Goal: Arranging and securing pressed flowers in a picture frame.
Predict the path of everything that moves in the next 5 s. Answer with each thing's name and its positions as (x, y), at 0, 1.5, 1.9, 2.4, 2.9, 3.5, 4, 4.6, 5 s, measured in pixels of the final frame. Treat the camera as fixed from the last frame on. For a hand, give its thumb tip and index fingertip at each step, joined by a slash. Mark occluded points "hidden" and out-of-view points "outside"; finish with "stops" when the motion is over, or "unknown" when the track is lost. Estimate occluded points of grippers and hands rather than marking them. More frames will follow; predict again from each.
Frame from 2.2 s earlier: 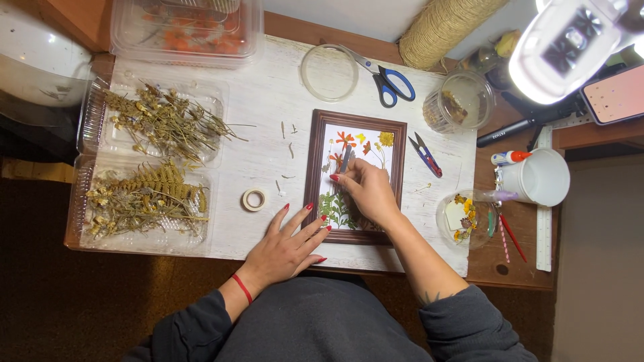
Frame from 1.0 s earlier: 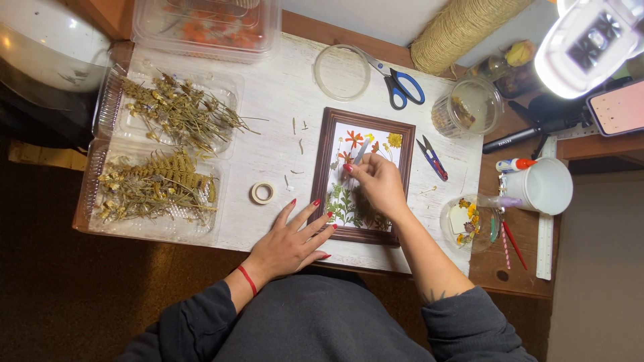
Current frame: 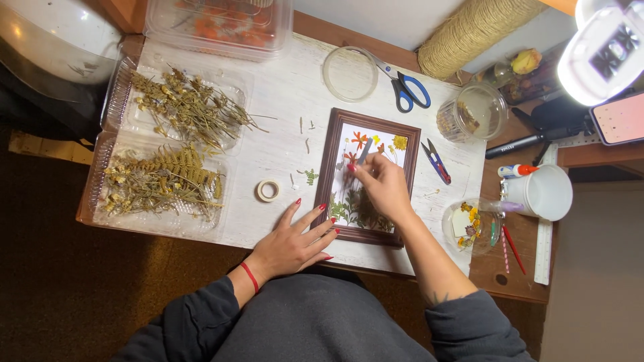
metal tweezers: (361, 157) (299, 171) (299, 173) (377, 186) (438, 223) (434, 227) (430, 232) stops
small roll of tape: (268, 190) hidden hidden (287, 240) (321, 286) (323, 286) (323, 286) (324, 288) (332, 281)
red and blue thread snips: (437, 162) (437, 162) (437, 162) (437, 162) (437, 162) (437, 162) (434, 157) (451, 155) (457, 191)
left hand: (329, 258)/(334, 232) (275, 208)/(273, 182) (274, 200)/(275, 177) (289, 253)/(296, 235) (322, 296)/(334, 285) (327, 298)/(339, 290) (325, 298)/(337, 288) (324, 303)/(336, 287) (329, 295)/(344, 280)
right hand: (354, 166)/(358, 168) (304, 185)/(311, 178) (302, 188)/(310, 179) (366, 193)/(364, 194) (421, 223)/(435, 224) (425, 213)/(436, 214) (440, 174)/(449, 165) (457, 172)/(461, 160) (471, 201)/(464, 188)

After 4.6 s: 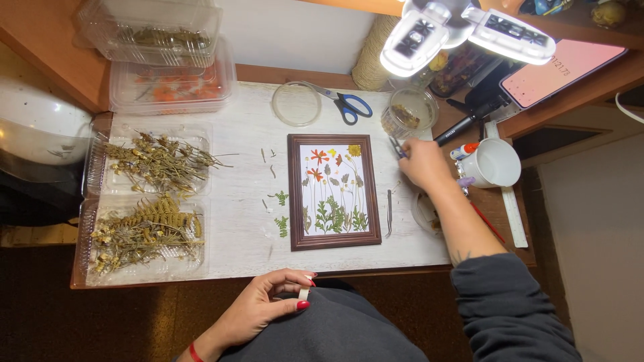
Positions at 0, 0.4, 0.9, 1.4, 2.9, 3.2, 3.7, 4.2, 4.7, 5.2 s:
small roll of tape: (304, 293) (309, 283) (305, 280) (291, 266) (286, 264) (287, 262) (286, 260) (240, 243) hidden hidden
red and blue thread snips: (399, 150) (413, 178) (390, 204) (338, 236) (302, 259) (302, 258) (302, 256) (391, 161) (385, 153) (388, 159)
left hand: (302, 303)/(311, 286) (305, 294)/(315, 277) (305, 289)/(312, 276) (294, 274)/(298, 258) (287, 269)/(292, 255) (288, 269)/(291, 255) (287, 267)/(289, 252) (249, 253)/(256, 236) (222, 236)/(250, 221) (211, 237)/(254, 211)
right hand: (405, 161)/(405, 150) (420, 181)/(413, 173) (392, 213)/(386, 209) (334, 242)/(329, 236) (296, 263)/(307, 254) (294, 262)/(306, 255) (295, 260)/(309, 251) (390, 170)/(399, 160) (386, 164)/(396, 155) (273, 218)/(262, 224)

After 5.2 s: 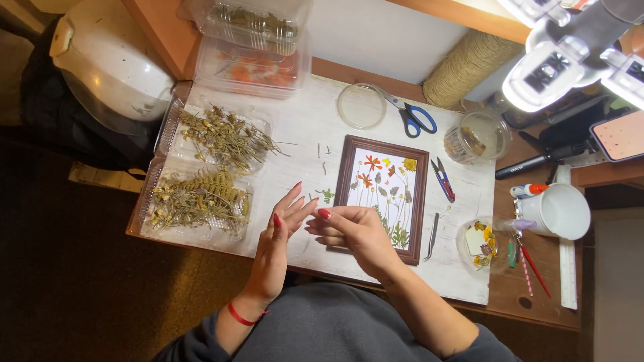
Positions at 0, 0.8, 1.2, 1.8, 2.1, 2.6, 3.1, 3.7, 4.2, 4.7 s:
left hand: (275, 217)/(313, 201) (264, 212)/(295, 190) (258, 209)/(298, 193) (260, 212)/(302, 197) (254, 211)/(304, 201) (253, 210)/(307, 206) (258, 211)/(309, 209) (245, 211)/(289, 200) (244, 210)/(288, 197) (271, 206)/(320, 204)
right hand: (328, 212)/(314, 215) (318, 209)/(306, 208) (319, 212)/(307, 211) (320, 215)/(310, 215) (318, 217)/(305, 214) (317, 220)/(302, 218) (320, 219)/(306, 217) (327, 219)/(326, 219) (353, 215)/(360, 216) (430, 245)/(440, 248)

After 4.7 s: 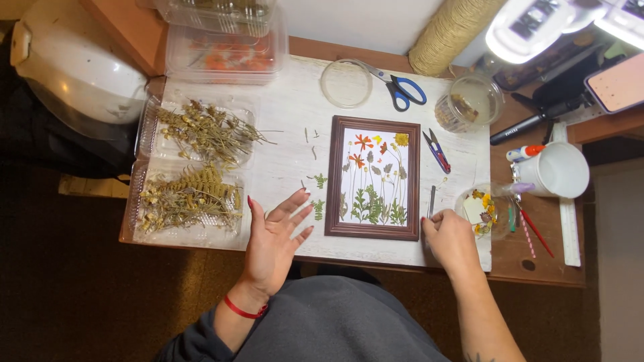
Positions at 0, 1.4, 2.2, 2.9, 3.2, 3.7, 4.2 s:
metal tweezers: (431, 206) (371, 229) (357, 223) (374, 207) (375, 213) (370, 221) (360, 222)
left hand: (251, 202)/(302, 193) (251, 207)/(322, 228) (253, 212)/(323, 224) (244, 218)/(334, 223) (246, 216)/(336, 225) (247, 213)/(337, 224) (251, 207)/(329, 222)
right hand: (424, 221)/(435, 223) (358, 234)/(356, 226) (351, 227)/(348, 224) (364, 216)/(359, 209) (362, 219)/(360, 214) (355, 225)/(354, 221) (353, 224)/(352, 223)

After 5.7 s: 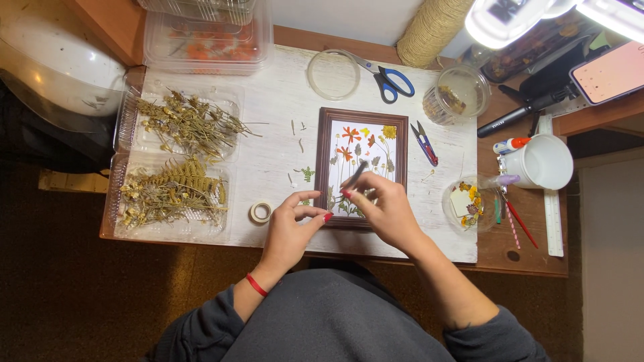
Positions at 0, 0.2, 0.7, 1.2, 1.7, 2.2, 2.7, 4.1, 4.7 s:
metal tweezers: (351, 182) (369, 181) (363, 187) (363, 188) (374, 183) (367, 183) stops
left hand: (325, 216)/(323, 201) (323, 212)/(318, 193) (328, 215)/(323, 196) (328, 216)/(324, 198) (322, 219)/(320, 203) (333, 237)/(337, 214) (333, 238)/(334, 214) (334, 240)/(334, 215) (339, 238)/(338, 209)
right hand: (345, 197)/(345, 194) (358, 195)/(357, 196) (352, 199)/(351, 201) (352, 201)/(349, 200) (363, 192)/(365, 195) (358, 192)/(363, 191) stops

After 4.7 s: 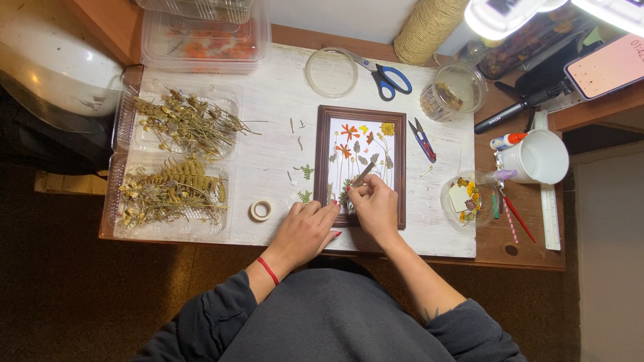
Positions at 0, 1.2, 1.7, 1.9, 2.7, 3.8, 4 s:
metal tweezers: (359, 179) (355, 181) (356, 174) (339, 168) (322, 170) (328, 176) (329, 177)
left hand: (336, 234)/(335, 206) (340, 235)/(335, 205) (331, 242)/(326, 213) (313, 252)/(307, 225) (307, 248)/(302, 220) (291, 230)/(297, 219) (291, 226)/(297, 218)
right hand: (350, 189)/(357, 184) (348, 190)/(355, 187) (345, 184)/(350, 179) (333, 179)/(338, 177) (314, 181)/(320, 175) (326, 180)/(324, 181) (326, 187)/(326, 189)

